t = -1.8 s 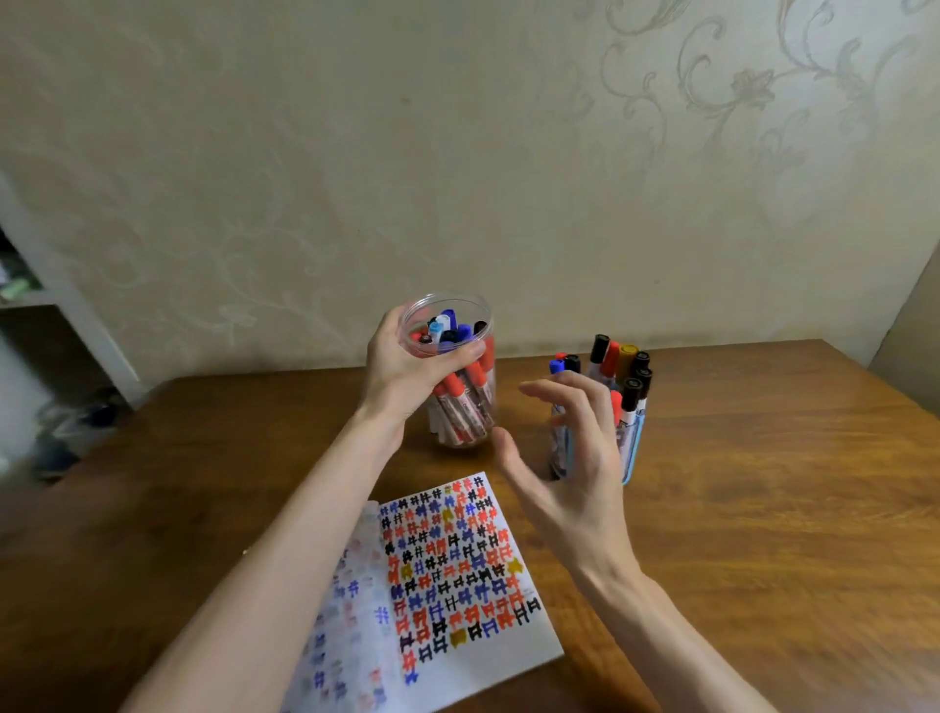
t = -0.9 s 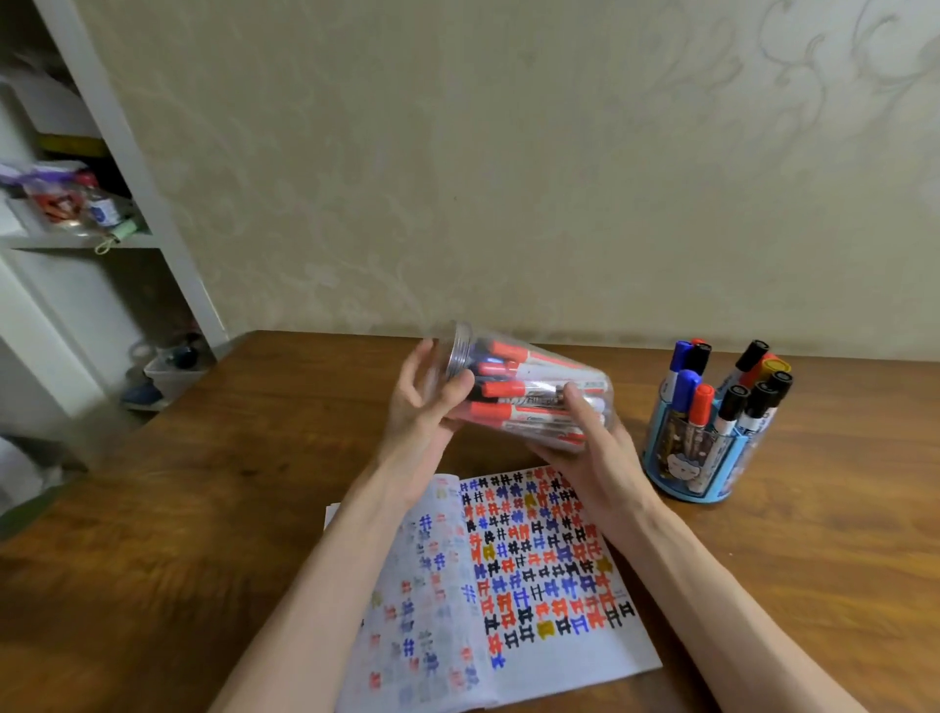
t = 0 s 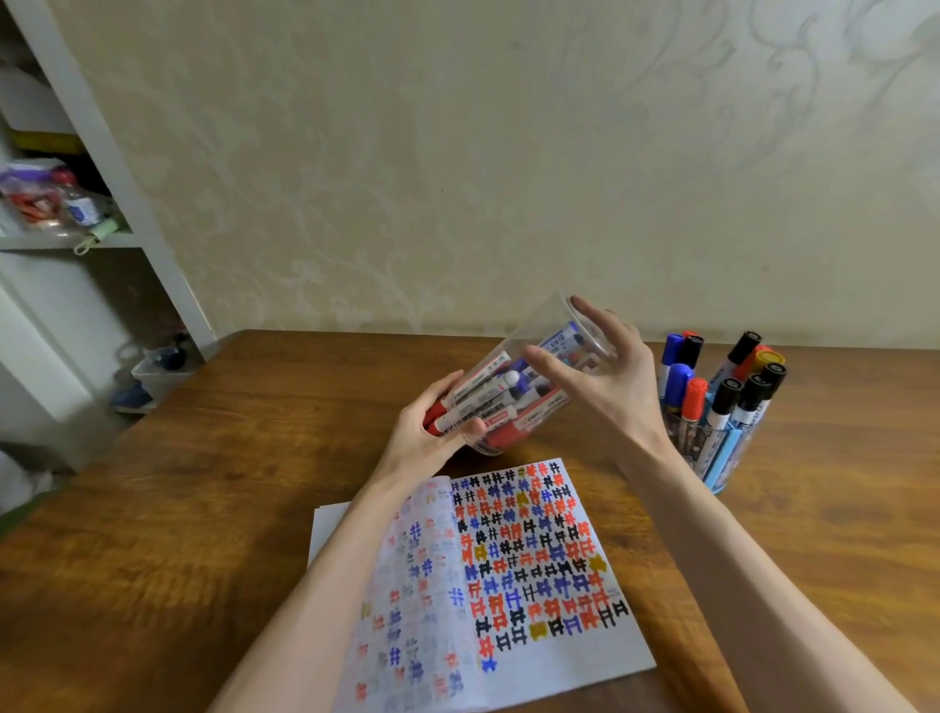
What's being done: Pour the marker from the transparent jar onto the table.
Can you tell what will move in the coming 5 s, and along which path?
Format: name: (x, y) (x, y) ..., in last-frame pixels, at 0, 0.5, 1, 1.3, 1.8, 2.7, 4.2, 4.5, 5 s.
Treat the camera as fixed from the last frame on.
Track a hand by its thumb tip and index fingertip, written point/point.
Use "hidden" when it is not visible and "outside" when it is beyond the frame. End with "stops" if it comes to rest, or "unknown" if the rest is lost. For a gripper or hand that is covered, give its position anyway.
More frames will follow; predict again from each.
transparent plastic jar: (529, 375) (547, 351) (570, 338) (586, 335) (585, 345) (559, 325) (561, 347) (560, 346) (565, 364)
bunch of assorted markers: (499, 394) (513, 390) (561, 398) (577, 406) (572, 426) (580, 436) stops
left hand: (490, 421)/(465, 371) (494, 445)/(474, 378) (500, 446)/(479, 381) (501, 446)/(478, 383) (511, 458)/(480, 393) (516, 459)/(481, 390) (522, 467)/(495, 399) (523, 476)/(502, 403) (469, 421)/(465, 415)
right hand: (533, 352)/(572, 293) (540, 332)/(577, 266) (551, 306)/(587, 244) (566, 298)/(601, 236) (558, 312)/(594, 248) (544, 297)/(588, 236) (562, 331)/(608, 268) (564, 335)/(610, 270) (576, 385)/(656, 275)

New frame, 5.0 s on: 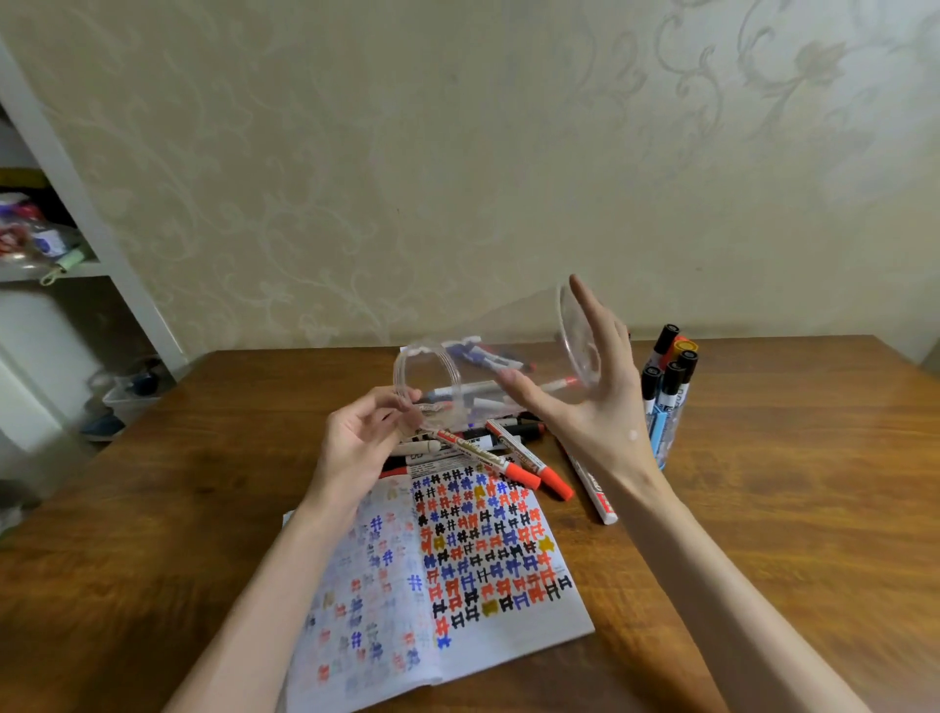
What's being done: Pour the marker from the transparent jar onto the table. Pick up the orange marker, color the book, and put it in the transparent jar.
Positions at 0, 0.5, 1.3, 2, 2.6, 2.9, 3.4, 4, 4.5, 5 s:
transparent plastic jar: (496, 360) (518, 412) (406, 379) (252, 421) (270, 414) (263, 417) stops
orange-capped white marker: (489, 459) (489, 459) (489, 459) (489, 459) (489, 459) (489, 459) (489, 459) (469, 464) (472, 469) (483, 445)
left hand: (421, 420)/(418, 415) (465, 398)/(432, 326) (439, 424)/(370, 342) (287, 440)/(204, 392) (316, 424)/(230, 379) (309, 431)/(184, 385) (303, 432)/(183, 393) (421, 463)/(399, 414) (443, 467)/(432, 431) (465, 490)/(471, 479)
right hand: (504, 378)/(570, 279) (534, 514)/(575, 399) (481, 490)/(523, 375) (385, 467)/(409, 386) (476, 463)/(480, 407) (504, 463)/(508, 414) (495, 466)/(500, 419) (492, 472)/(500, 448) (480, 475)/(498, 463) (465, 452)/(469, 471)

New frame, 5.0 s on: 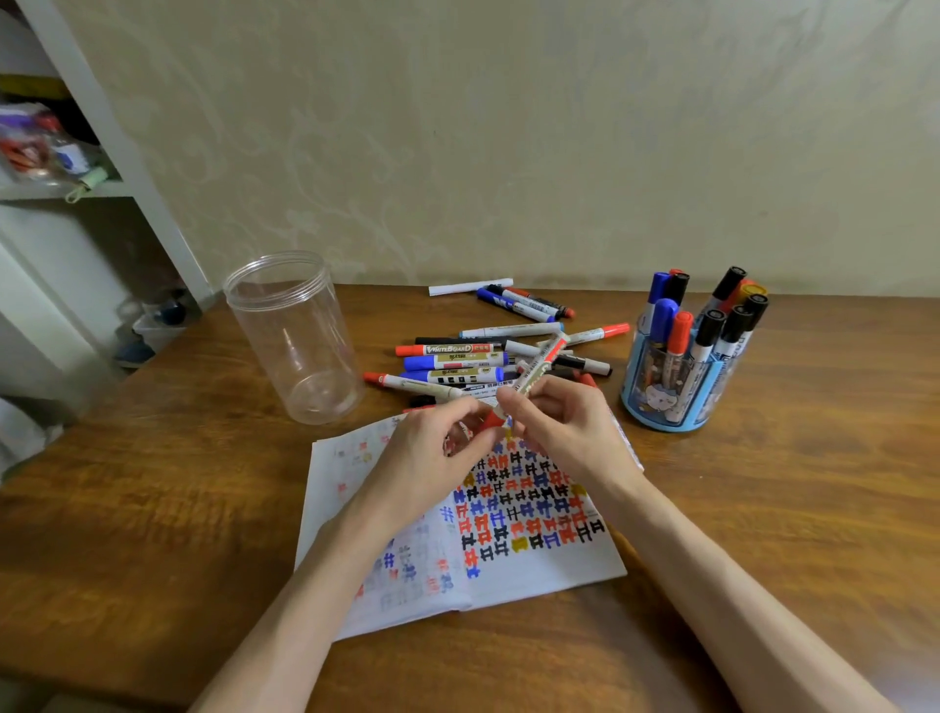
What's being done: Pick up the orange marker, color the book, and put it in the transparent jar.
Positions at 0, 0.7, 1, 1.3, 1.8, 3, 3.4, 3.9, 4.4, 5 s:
orange-capped white marker: (529, 379) (599, 372) (567, 464) (550, 495) (546, 506) (558, 499) (576, 474) (536, 445) (493, 406) (380, 346)
left hand: (500, 428)/(506, 418) (452, 450)/(463, 476) (476, 471)/(485, 459) (479, 490)/(481, 460) (474, 493)/(475, 464) (475, 494)/(477, 466) (471, 491)/(478, 456) (463, 484)/(465, 451) (427, 447)/(438, 419) (342, 341)/(341, 319)
right hand: (503, 390)/(505, 409) (577, 370)/(564, 396) (536, 469)/(532, 491) (507, 509)/(517, 529) (500, 524)/(508, 535) (510, 514)/(516, 531) (526, 484)/(528, 495) (501, 455)/(504, 452) (460, 417)/(454, 435) (469, 403)/(499, 342)

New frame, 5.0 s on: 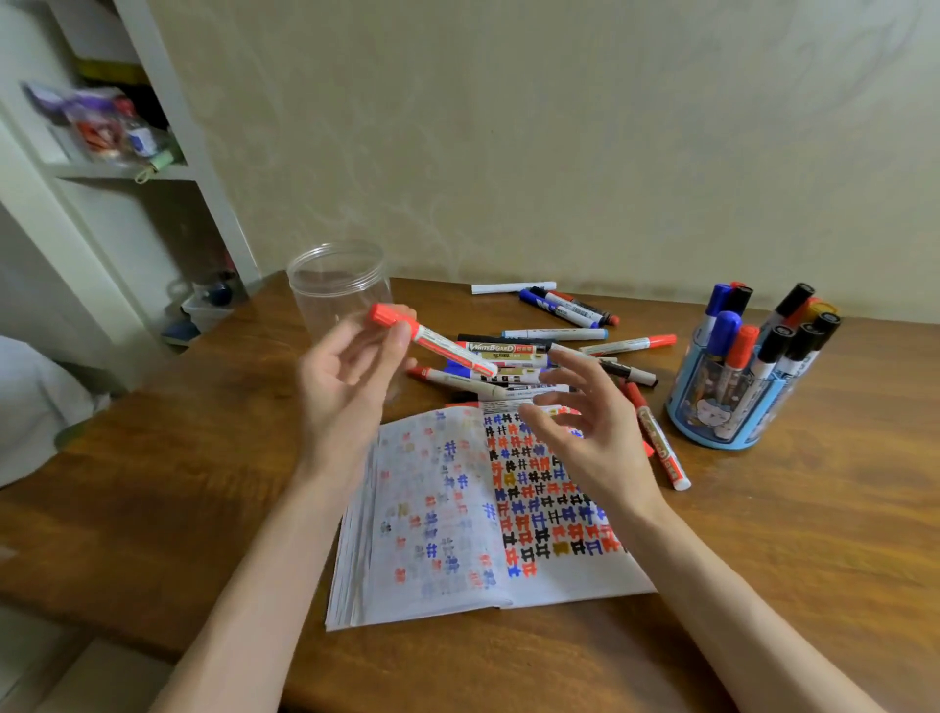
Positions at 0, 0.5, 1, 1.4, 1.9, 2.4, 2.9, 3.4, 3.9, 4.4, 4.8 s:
orange-capped white marker: (433, 341) (323, 195) (368, 352) stops
orange-capped white marker: (611, 421) (611, 421) (611, 421) (603, 396) (611, 411) (597, 419) (598, 426) (598, 434) (634, 427) (612, 508) (606, 517)
left hand: (405, 333)/(403, 312) (302, 156)/(272, 118) (355, 256)/(327, 217) (404, 320)/(405, 303) (543, 423)/(550, 394) (560, 468)/(558, 433) (532, 450)/(546, 468) (535, 463)/(552, 451) (503, 447)/(510, 468) (534, 455)/(543, 432) (535, 465)/(538, 436)
right hand: (520, 404)/(552, 345) (509, 406)/(515, 358) (512, 405)/(518, 363) (604, 414)/(608, 383) (609, 435)/(629, 420) (551, 431)/(554, 443) (557, 426)/(558, 454) (554, 420)/(552, 458) (586, 418)/(577, 436) (566, 498)/(568, 531) (561, 514)/(559, 527)

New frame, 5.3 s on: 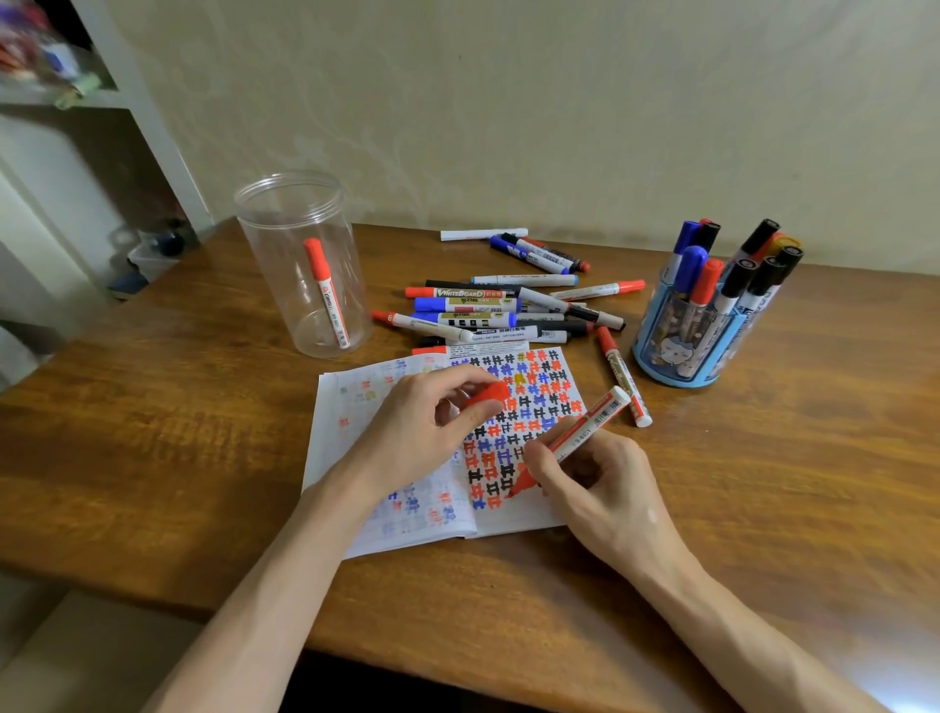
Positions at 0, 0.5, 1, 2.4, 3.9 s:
orange-capped white marker: (571, 440) (572, 439) (574, 437) (567, 396) (251, 147)
left hand: (500, 405)/(504, 378) (499, 406)/(503, 379) (499, 409)/(503, 381) (496, 402)/(509, 373) (222, 100)/(191, 53)
right hand: (530, 444)/(530, 466) (528, 444)/(530, 464) (529, 445)/(527, 460) (552, 388)/(533, 403) (494, 373)/(504, 312)

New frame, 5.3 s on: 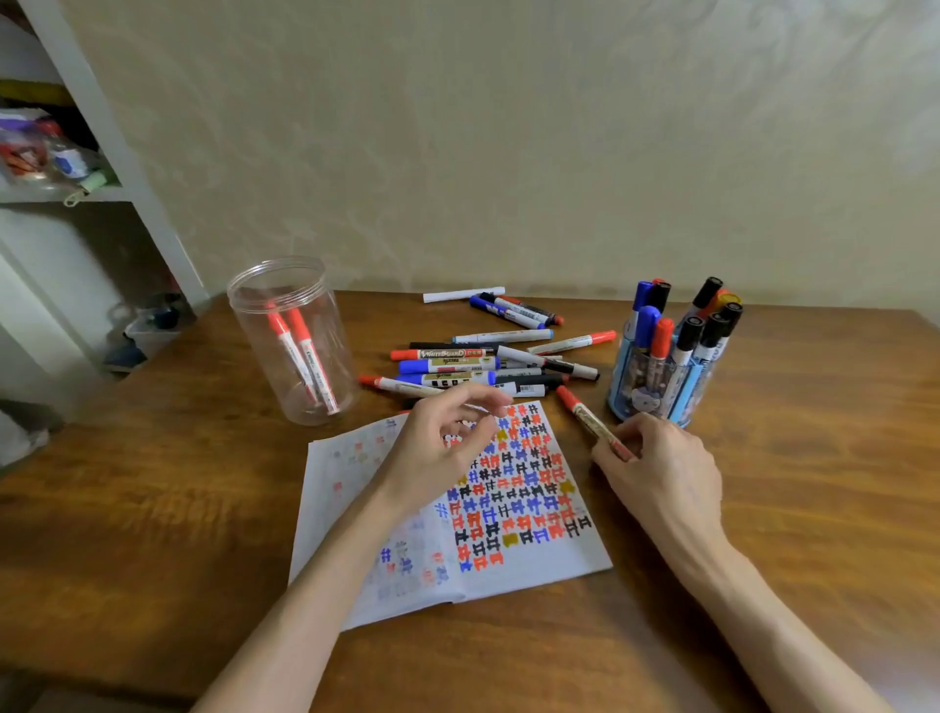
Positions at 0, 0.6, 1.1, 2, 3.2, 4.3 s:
orange-capped white marker: (596, 426) (565, 418) (637, 401) (560, 498) (566, 495) (536, 415)
left hand: (499, 415)/(513, 398) (510, 444)/(523, 423) (484, 439)/(493, 464) (493, 454)/(493, 430) (493, 454)/(491, 434) (479, 446)/(486, 419)
right hand: (601, 439)/(619, 433) (573, 413)/(570, 422) (618, 390)/(602, 423) (528, 510)/(526, 513) (533, 504)/(535, 517) (514, 417)/(516, 420)

